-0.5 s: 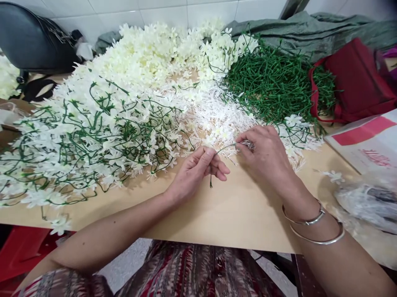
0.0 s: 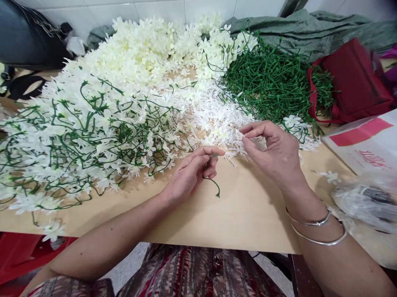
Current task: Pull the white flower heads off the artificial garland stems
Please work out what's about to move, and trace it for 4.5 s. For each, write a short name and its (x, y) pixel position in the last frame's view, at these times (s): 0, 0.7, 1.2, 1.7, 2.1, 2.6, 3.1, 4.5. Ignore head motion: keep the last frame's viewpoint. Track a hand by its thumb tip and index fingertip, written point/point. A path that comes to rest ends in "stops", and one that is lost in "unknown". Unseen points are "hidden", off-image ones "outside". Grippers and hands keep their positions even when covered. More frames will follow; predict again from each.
thin green plastic stem: (214, 182) (212, 177) (207, 176) stops
small white flower head: hidden hidden hidden hidden (232, 128) (235, 135) (236, 138) (233, 139)
left hand: (213, 154)/(221, 156) (221, 155)/(216, 161) (223, 158)/(230, 150) (214, 126)/(214, 129) (236, 128)/(222, 129) (245, 139)/(231, 137) (243, 138)/(234, 139) (248, 136)/(229, 142)
right hand: (244, 139)/(246, 141) (221, 162)/(221, 160) (249, 133)/(252, 130) (242, 138)/(247, 135) (243, 137)/(250, 133) (237, 139)/(237, 134) (240, 137)/(241, 142) (236, 141)/(234, 142)

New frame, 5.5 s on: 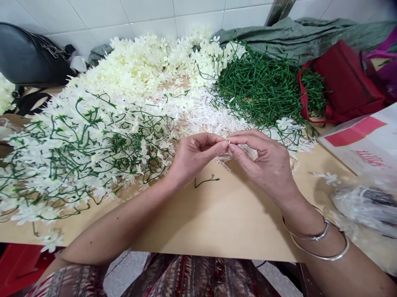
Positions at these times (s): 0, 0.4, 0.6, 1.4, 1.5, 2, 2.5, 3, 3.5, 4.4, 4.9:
left hand: (238, 147)/(229, 147) (236, 146)/(228, 149) (236, 147)/(228, 146) (235, 146)/(228, 146) (236, 147)/(229, 147) (235, 145)/(228, 147) (235, 146)/(228, 146) (236, 145)/(227, 147) (236, 146)/(225, 145) (231, 141)/(224, 145) (235, 144)/(231, 152)

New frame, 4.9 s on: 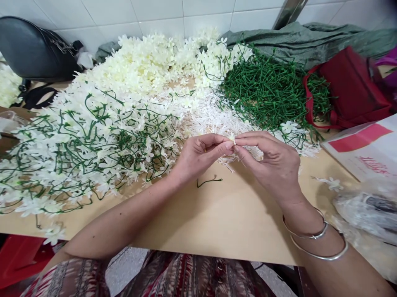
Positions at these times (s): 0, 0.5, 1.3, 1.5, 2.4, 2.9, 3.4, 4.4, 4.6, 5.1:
left hand: (240, 145)/(235, 153) (242, 148)/(234, 152) (234, 149)/(229, 154) (232, 150)/(230, 155) (234, 148)/(232, 144) (235, 147)/(232, 146) (235, 148)/(231, 150) (229, 149)/(230, 154) (231, 148)/(228, 151) (235, 146)/(228, 145)
right hand: (236, 147)/(229, 147) (235, 148)/(230, 150) (234, 150)/(228, 152) (233, 151)/(229, 153) (233, 147)/(232, 147) (233, 147)/(233, 146) (235, 149)/(232, 148) (231, 147)/(231, 148) (232, 146)/(233, 147) (230, 145)/(237, 140)

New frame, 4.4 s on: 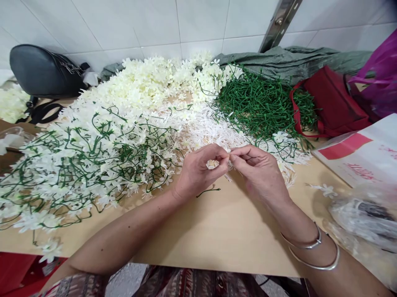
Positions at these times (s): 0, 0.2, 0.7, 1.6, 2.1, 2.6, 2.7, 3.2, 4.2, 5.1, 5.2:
left hand: (226, 160)/(227, 164) (228, 158)/(226, 162) (232, 157)/(224, 156) (231, 153)/(228, 150) (227, 153)/(224, 156) (234, 153)/(228, 161) (236, 155)/(230, 161) (233, 155)/(227, 160) (224, 158)/(227, 161) (227, 158)/(226, 161) (227, 158)/(227, 161)
right hand: (228, 158)/(228, 158) (228, 156)/(230, 157) (227, 156)/(234, 151) (233, 152)/(236, 148) (230, 155)/(230, 147) (240, 154)/(235, 155) (239, 156)/(231, 157) (234, 159)/(225, 160) (232, 157)/(228, 158) (230, 158)/(224, 160) (231, 158)/(225, 160)

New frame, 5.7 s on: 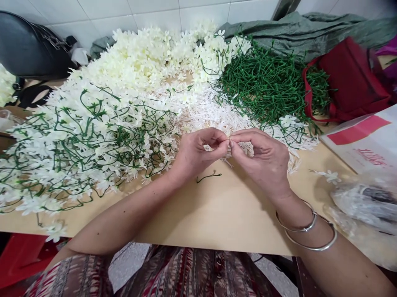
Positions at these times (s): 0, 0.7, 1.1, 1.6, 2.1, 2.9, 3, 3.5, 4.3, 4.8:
small white flower head: (229, 137) (226, 133) (227, 131) (230, 133) (227, 132) (229, 132) (229, 132) (230, 135) (208, 121) (203, 125)
left hand: (228, 144)/(227, 148) (228, 142)/(224, 146) (235, 142)/(226, 144) (237, 143)/(226, 145) (236, 142)/(224, 142) (237, 145)/(226, 143) (237, 146)/(226, 144) (242, 145)/(227, 145) (210, 119)/(200, 126) (207, 119)/(205, 120)
right hand: (232, 143)/(228, 147) (230, 144)/(225, 146) (231, 142)/(224, 144) (232, 142)/(228, 144) (230, 143)/(225, 143) (233, 142)/(226, 145) (233, 142)/(227, 144) (233, 142)/(231, 143) (272, 122)/(270, 108) (233, 141)/(232, 138)

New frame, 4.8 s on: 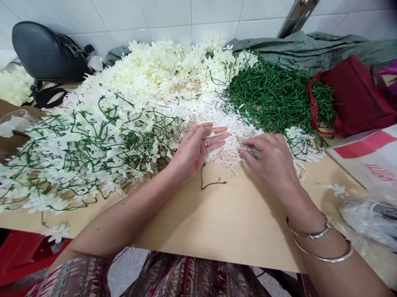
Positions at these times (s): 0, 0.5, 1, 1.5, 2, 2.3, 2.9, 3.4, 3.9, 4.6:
small white flower head: (211, 132) (223, 133) (230, 139) (237, 145) (240, 143) (238, 143) (242, 146) (245, 142) stops
left hand: (215, 127)/(213, 127) (227, 134)/(225, 130) (232, 139)/(227, 140) (238, 148)/(241, 147) (238, 148)/(244, 146) (234, 148)/(236, 144) (243, 149)/(238, 151) (245, 147)/(241, 147) stops
right hand: (239, 149)/(238, 146) (248, 141)/(247, 137) (241, 146)/(246, 144) (239, 148)/(245, 152) (238, 147)/(249, 137) (238, 147)/(237, 140) (245, 145)/(247, 149) (244, 145)/(250, 150) (244, 146)/(250, 152) (243, 144)/(249, 148)

